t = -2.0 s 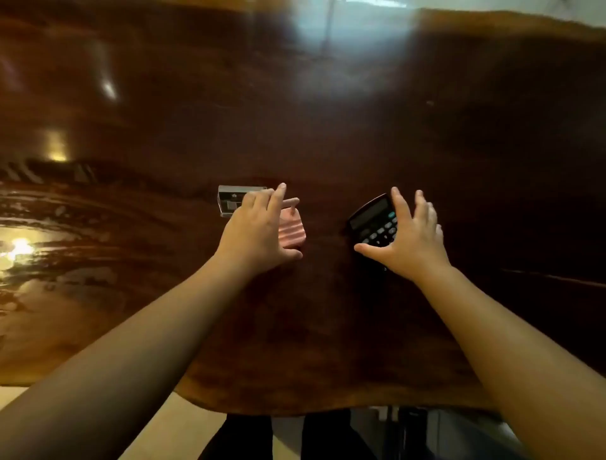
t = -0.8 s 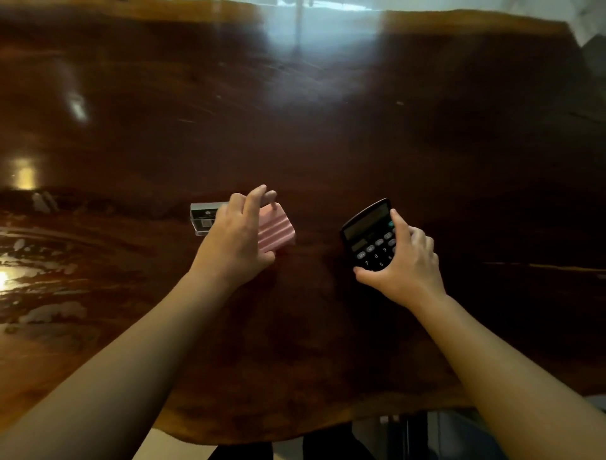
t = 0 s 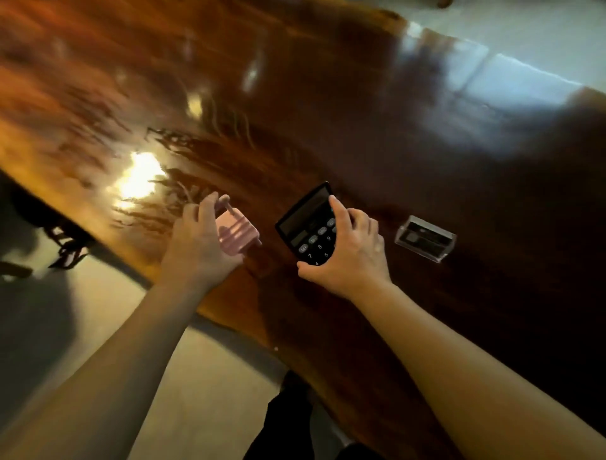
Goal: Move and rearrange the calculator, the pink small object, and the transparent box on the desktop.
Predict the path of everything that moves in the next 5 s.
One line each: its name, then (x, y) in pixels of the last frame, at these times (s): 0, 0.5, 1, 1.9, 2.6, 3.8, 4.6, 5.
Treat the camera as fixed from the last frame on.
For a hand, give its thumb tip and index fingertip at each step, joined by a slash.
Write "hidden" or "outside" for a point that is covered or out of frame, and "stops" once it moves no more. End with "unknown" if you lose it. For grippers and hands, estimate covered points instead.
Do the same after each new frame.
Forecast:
black calculator: (313, 229) (218, 253) (228, 263) stops
small pink toy chair: (234, 230) (171, 238) (168, 242) stops
transparent card box: (426, 239) (426, 239) (426, 239) (423, 238) (409, 227) (271, 221) stops
left hand: (244, 259)/(215, 194) (177, 258)/(135, 206) (176, 258)/(132, 211) (391, 295)/(363, 243) (372, 296)/(347, 248) (312, 319)/(288, 277) (318, 311)/(300, 266) (404, 324)/(387, 257)
right hand: (298, 265)/(336, 197) (204, 288)/(227, 224) (222, 287)/(248, 224) (424, 254)/(438, 219) (411, 234)/(420, 211) (276, 224)/(272, 202) (307, 240)/(327, 199) (438, 308)/(487, 262)

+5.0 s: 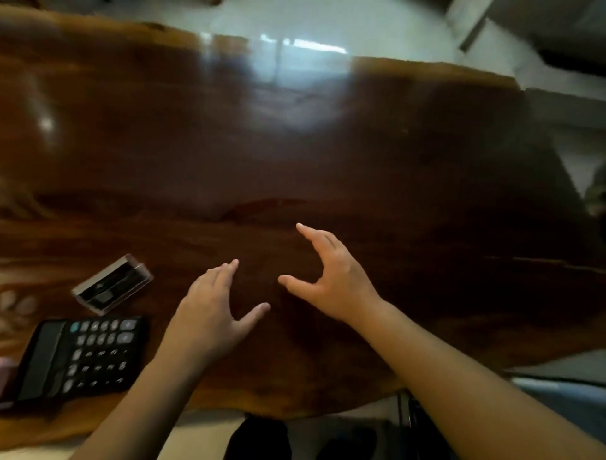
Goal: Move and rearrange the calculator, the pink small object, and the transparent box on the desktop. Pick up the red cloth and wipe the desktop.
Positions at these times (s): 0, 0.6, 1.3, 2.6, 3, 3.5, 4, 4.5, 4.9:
red cloth: hidden outside outside outside outside outside (527, 356) (425, 292) (437, 267)
left hand: (268, 306)/(233, 257) (572, 385)/(531, 298) outside outside outside outside (498, 328)/(488, 312) (400, 264)/(400, 258) (413, 243)/(410, 242)
right hand: (281, 279)/(299, 222) (604, 379)/outside outside outside outside outside (593, 352)/(557, 333) (458, 275)/(452, 268) (456, 253)/(453, 246)

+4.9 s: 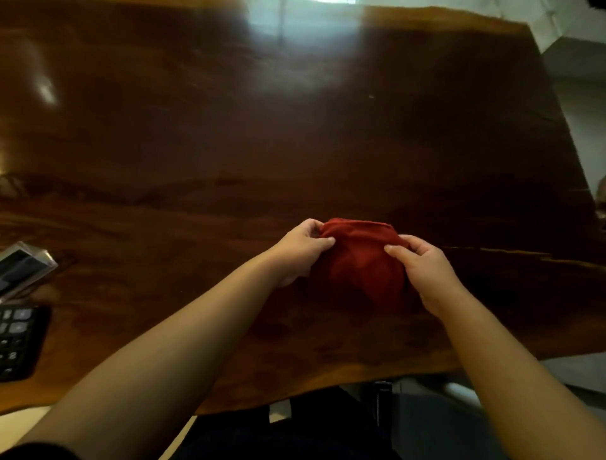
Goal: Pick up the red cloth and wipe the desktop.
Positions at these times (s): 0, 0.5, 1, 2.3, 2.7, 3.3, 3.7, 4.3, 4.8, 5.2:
red cloth: (360, 265) (371, 256) (370, 254) (165, 263) (184, 271) (329, 275) (392, 296) (342, 305) (206, 306) (149, 323)
left hand: (335, 236)/(333, 234) (304, 261)/(291, 234) (215, 300)/(180, 267) (132, 349)/(82, 325) (165, 335)/(120, 298) (276, 316)/(252, 261) (297, 315)/(276, 262) (223, 331)/(199, 291) (136, 361)/(95, 327) (116, 367)/(81, 330)
right hand: (385, 248)/(384, 241) (367, 255)/(382, 239) (339, 252)/(362, 228) (127, 288)/(137, 250) (155, 300)/(153, 263) (303, 291)/(311, 257) (366, 301)/(382, 270) (313, 313)/(326, 280) (175, 339)/(178, 297) (115, 366)/(111, 322)

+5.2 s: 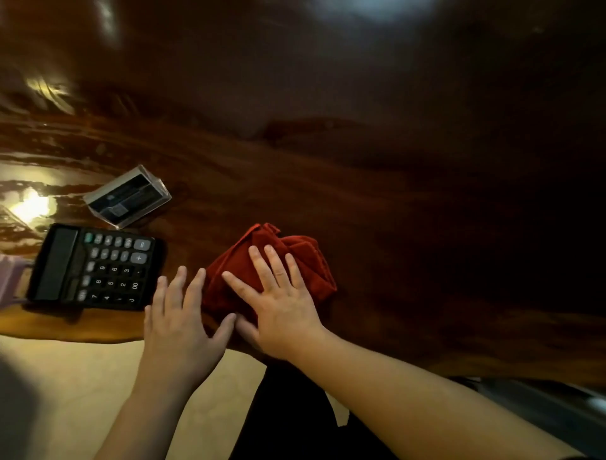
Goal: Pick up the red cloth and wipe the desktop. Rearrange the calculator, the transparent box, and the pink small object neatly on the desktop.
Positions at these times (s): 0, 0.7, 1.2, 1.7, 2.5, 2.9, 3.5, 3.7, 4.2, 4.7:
black calculator: (94, 267) (94, 267) (94, 267) (94, 267) (94, 267) (94, 267) (94, 267) (106, 266) (146, 235) (310, 171)
transparent card box: (128, 197) (128, 197) (128, 197) (128, 197) (128, 197) (128, 197) (128, 197) (132, 199) (202, 156) (407, 129)
red cloth: (269, 275) (416, 313) (506, 327) (415, 281) (329, 268) (329, 283) stops
left hand: (234, 315)/(198, 271) (364, 335)/(335, 279) (406, 328)/(365, 264) (323, 321)/(270, 257) (222, 307)/(173, 262) (104, 283)/(38, 262) (31, 293)/(20, 292) (44, 292)/(49, 290) (80, 238)/(88, 242) (271, 138)/(270, 138)
right hand: (233, 314)/(229, 267) (396, 350)/(395, 306) (481, 334)/(501, 298) (378, 290)/(394, 253) (277, 296)/(288, 257) (202, 249)/(213, 219) (130, 210)/(99, 169) (130, 210)/(107, 180) (201, 163)/(190, 132) (407, 139)/(408, 104)

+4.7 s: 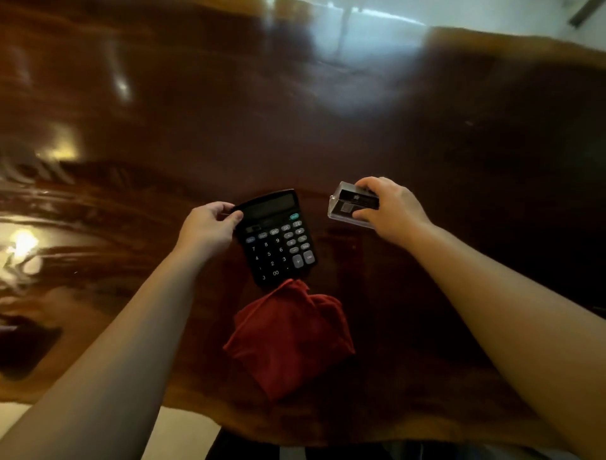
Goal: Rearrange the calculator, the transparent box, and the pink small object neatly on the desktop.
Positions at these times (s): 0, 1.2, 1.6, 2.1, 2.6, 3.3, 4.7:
black calculator: (275, 237) (401, 231) stops
small pink toy chair: outside outside outside outside outside outside (328, 204)
transparent card box: (355, 206) (460, 241) stops
left hand: (239, 211)/(239, 211) (387, 199)/(385, 196) (376, 194)/(362, 183) (232, 233)/(199, 203) (45, 315)/outside outside (317, 227)/(338, 165)
right hand: (355, 213)/(355, 186) (463, 249)/(459, 224) (455, 243)/(467, 204) (334, 240)/(336, 204) (172, 299)/(160, 260) (133, 323)/(125, 287) (359, 289)/(382, 259)

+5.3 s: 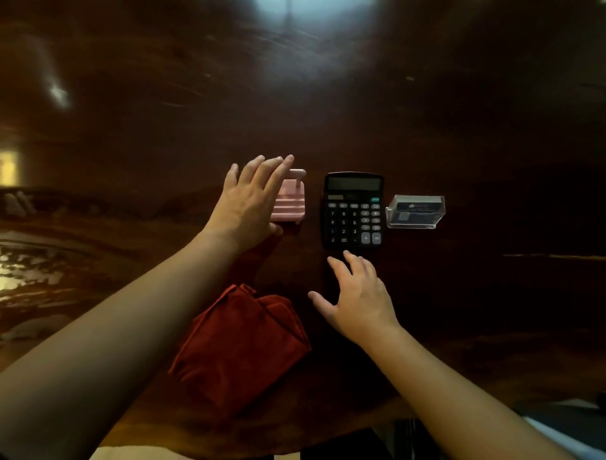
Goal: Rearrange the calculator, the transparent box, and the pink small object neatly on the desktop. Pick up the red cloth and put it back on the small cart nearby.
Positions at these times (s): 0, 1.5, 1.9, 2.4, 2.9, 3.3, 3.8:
red cloth: (241, 346) (247, 341) (239, 347) outside outside outside outside
left hand: (278, 235)/(286, 158) (203, 351)/(192, 338) (188, 356)/(190, 359) (256, 443)/(276, 422) outside outside outside
right hand: (311, 292)/(332, 255) (246, 324)/(250, 313) (254, 356)/(248, 335) outside outside outside outside

